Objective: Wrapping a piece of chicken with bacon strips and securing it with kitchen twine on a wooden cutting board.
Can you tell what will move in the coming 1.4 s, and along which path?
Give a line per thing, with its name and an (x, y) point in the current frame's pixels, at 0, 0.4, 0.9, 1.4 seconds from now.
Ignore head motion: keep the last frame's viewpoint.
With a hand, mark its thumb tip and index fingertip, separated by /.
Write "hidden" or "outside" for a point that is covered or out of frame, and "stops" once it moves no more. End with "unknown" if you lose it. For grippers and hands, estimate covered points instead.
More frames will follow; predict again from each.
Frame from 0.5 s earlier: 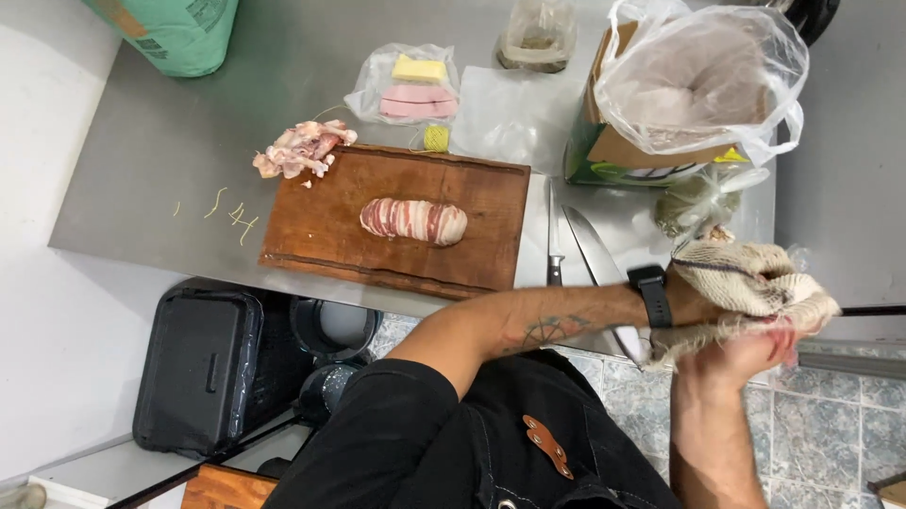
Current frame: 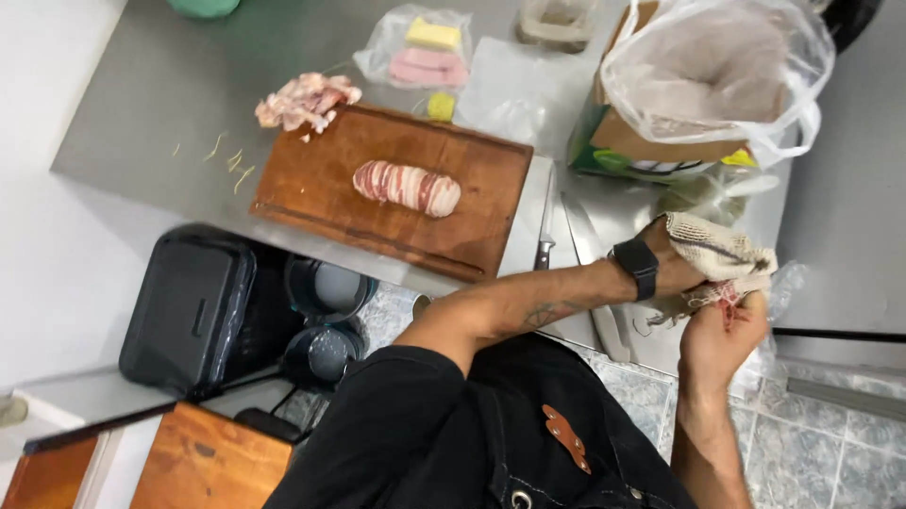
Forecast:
cream striped kitchen towel: (715, 262) (702, 238) (662, 231) (587, 175)
left hand: (735, 263)/(759, 247) (720, 236)/(719, 258) (485, 266)/(487, 252) (337, 46)/(337, 50)
right hand: (717, 302)/(718, 285) (711, 256)/(708, 260) (681, 241)/(704, 247) (438, 127)/(442, 109)

